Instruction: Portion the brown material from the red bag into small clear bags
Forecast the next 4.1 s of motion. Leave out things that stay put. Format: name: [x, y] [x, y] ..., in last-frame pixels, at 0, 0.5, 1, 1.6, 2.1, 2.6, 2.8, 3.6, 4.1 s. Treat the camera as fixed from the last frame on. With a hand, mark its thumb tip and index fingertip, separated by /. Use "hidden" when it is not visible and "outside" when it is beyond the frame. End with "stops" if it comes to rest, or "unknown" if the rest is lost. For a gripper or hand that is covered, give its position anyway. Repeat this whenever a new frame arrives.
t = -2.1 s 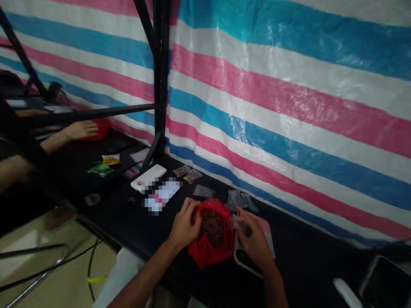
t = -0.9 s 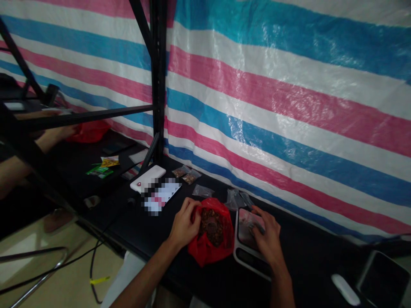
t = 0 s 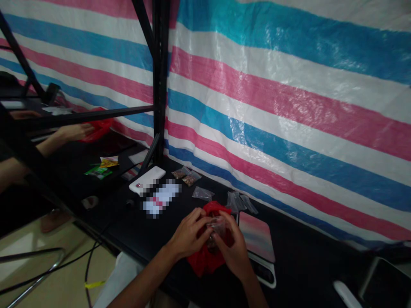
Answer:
small clear zip bag: [216, 231] [216, 235] [215, 235] [214, 237] [212, 238] [212, 239] [213, 239] [216, 222] [187, 179]
left hand: [211, 228]/[214, 223] [208, 227]/[214, 232] [210, 228]/[212, 230] [210, 229]/[214, 232] [210, 230]/[212, 232] [210, 230]/[211, 232] [209, 229]/[209, 232] [199, 213]/[206, 215] [195, 209]/[201, 214]
right hand: [214, 232]/[217, 213] [224, 222]/[226, 213] [221, 222]/[224, 211] [218, 224]/[221, 215] [215, 225]/[218, 212] [215, 227]/[217, 214] [216, 226]/[218, 215] [226, 212]/[230, 204] [199, 181]/[202, 175]

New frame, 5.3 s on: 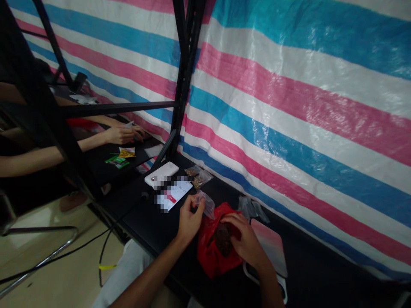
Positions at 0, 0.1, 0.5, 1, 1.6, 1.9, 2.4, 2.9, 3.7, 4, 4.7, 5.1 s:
small clear zip bag: [204, 204] [201, 203] [197, 202] [191, 228] [207, 235] [197, 228] [202, 227] [191, 228] [196, 236] [198, 226] [199, 216] [200, 218]
red plastic bag of brown material: [220, 240] [220, 240] [219, 241] [223, 237] [223, 230] [221, 229] stops
small clear scoop cup: [223, 234] [223, 233] [225, 228] [231, 223] [227, 221] [228, 224] [226, 224] [232, 218] [227, 225] [227, 222] [224, 220] [224, 224]
left hand: [202, 198]/[196, 208] [200, 198]/[193, 208] [203, 200]/[196, 202] [194, 225]/[194, 229] [213, 239]/[204, 231] [203, 235]/[195, 227] [211, 230]/[200, 222] [204, 231]/[189, 219] [212, 237]/[197, 227] [211, 228]/[198, 217] [210, 226]/[206, 213] [209, 227]/[207, 214]
right hand: [236, 241]/[220, 225] [233, 240]/[217, 225] [226, 229]/[221, 220] [235, 219]/[228, 213] [233, 229]/[221, 220] [229, 229]/[223, 221] [228, 227]/[222, 219] [234, 221]/[229, 211] [231, 228]/[222, 220] [232, 224]/[225, 214] [228, 223]/[222, 213] [224, 226]/[219, 221]

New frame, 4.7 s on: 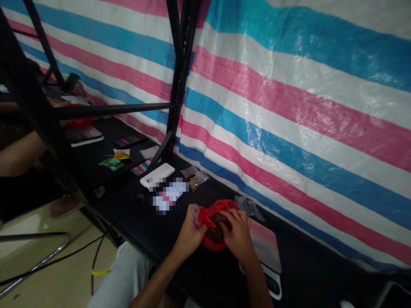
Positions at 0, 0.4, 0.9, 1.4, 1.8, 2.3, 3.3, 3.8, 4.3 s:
small clear zip bag: [196, 216] [197, 218] [185, 237] [203, 240] [192, 229] [195, 233] [198, 231] [195, 225] [193, 220]
red plastic bag of brown material: [217, 224] [216, 225] [213, 227] [212, 222] [211, 219] [211, 220] [215, 219] [214, 217] [213, 216]
small clear scoop cup: [220, 219] [220, 223] [226, 221] [221, 227] [218, 226] [216, 225] [216, 225] [213, 220] [218, 214]
left hand: [206, 226]/[202, 212] [205, 227]/[203, 214] [197, 230]/[184, 221] [216, 240]/[203, 229] [205, 228]/[196, 222] [208, 234]/[201, 222] [209, 230]/[201, 214] [208, 222]/[198, 211] [211, 224]/[194, 197]
right hand: [224, 222]/[218, 213] [220, 225]/[216, 220] [231, 223]/[221, 215] [225, 232]/[214, 223] [220, 229]/[213, 222] [218, 231]/[212, 220] [217, 227]/[213, 216] [216, 225]/[213, 213] [221, 220]/[217, 209]

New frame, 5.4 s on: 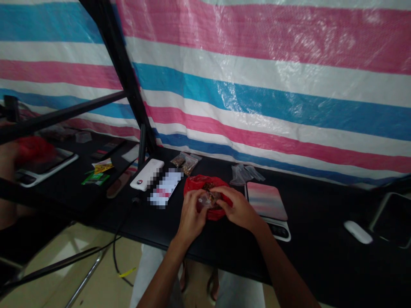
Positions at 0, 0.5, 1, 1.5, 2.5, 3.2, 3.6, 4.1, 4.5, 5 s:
small clear zip bag: [205, 200] [207, 198] [208, 200] [205, 201] [190, 200] [187, 199] [187, 201] [191, 198] [200, 202] [200, 204]
red plastic bag of brown material: [206, 195] [206, 195] [206, 195] [206, 195] [211, 198] [208, 200] [208, 201] stops
small clear scoop cup: [215, 197] [215, 196] [214, 195] [215, 192] [215, 193] [207, 203] [207, 203] [208, 194] [206, 199] [205, 202]
left hand: [204, 204]/[206, 193] [213, 204]/[207, 189] [211, 204]/[209, 191] [209, 202]/[207, 192] [198, 196]/[194, 194] [196, 194]/[190, 191] [196, 194]/[190, 191] [196, 195]/[194, 192] [203, 202]/[202, 192] [204, 203]/[204, 196]
right hand: [216, 200]/[209, 192] [214, 200]/[210, 191] [214, 199]/[210, 190] [218, 197]/[214, 187] [219, 198]/[212, 189] [209, 209]/[202, 201] [210, 209]/[202, 200] [212, 199]/[207, 190] [212, 202]/[203, 194] [209, 203]/[200, 201]

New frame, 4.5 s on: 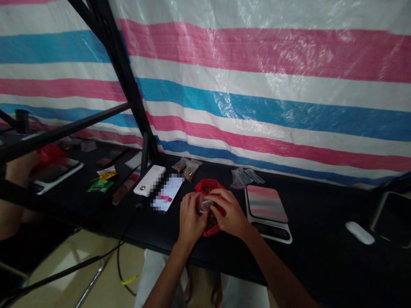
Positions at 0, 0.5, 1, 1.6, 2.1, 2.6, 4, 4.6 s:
small clear zip bag: [202, 206] [202, 208] [195, 206] [200, 229] [189, 211] [190, 213] [205, 208] [200, 205]
small clear scoop cup: [207, 203] [206, 206] [216, 191] [221, 192] [218, 200] [219, 202] [212, 203] [213, 197]
left hand: [205, 206]/[203, 196] [206, 207]/[205, 201] [200, 199]/[198, 199] [208, 222]/[200, 224] [200, 208]/[190, 203] [201, 208]/[194, 207] [207, 206]/[209, 203] [206, 201]/[204, 202]
right hand: [213, 206]/[204, 199] [211, 207]/[201, 205] [220, 194]/[217, 188] [221, 195]/[218, 189] [217, 205]/[214, 199] [223, 204]/[219, 198] [214, 207]/[206, 199] [217, 200]/[213, 193]

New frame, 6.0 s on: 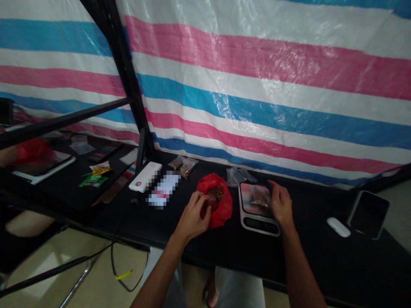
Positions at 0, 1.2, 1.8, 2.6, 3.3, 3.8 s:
small clear zip bag: [258, 198] [258, 198] [250, 193] [230, 173] [208, 189] [210, 191]
left hand: [207, 206]/[211, 202] [203, 204]/[208, 202] [209, 207]/[215, 206] [247, 232]/[253, 227] [201, 182]/[206, 184] [203, 184]/[205, 181]
right hand: [272, 185]/[265, 182] [273, 188]/[269, 184] [249, 184]/[252, 177] [230, 168]/[233, 162] [213, 178]/[212, 175] [212, 179]/[211, 180]

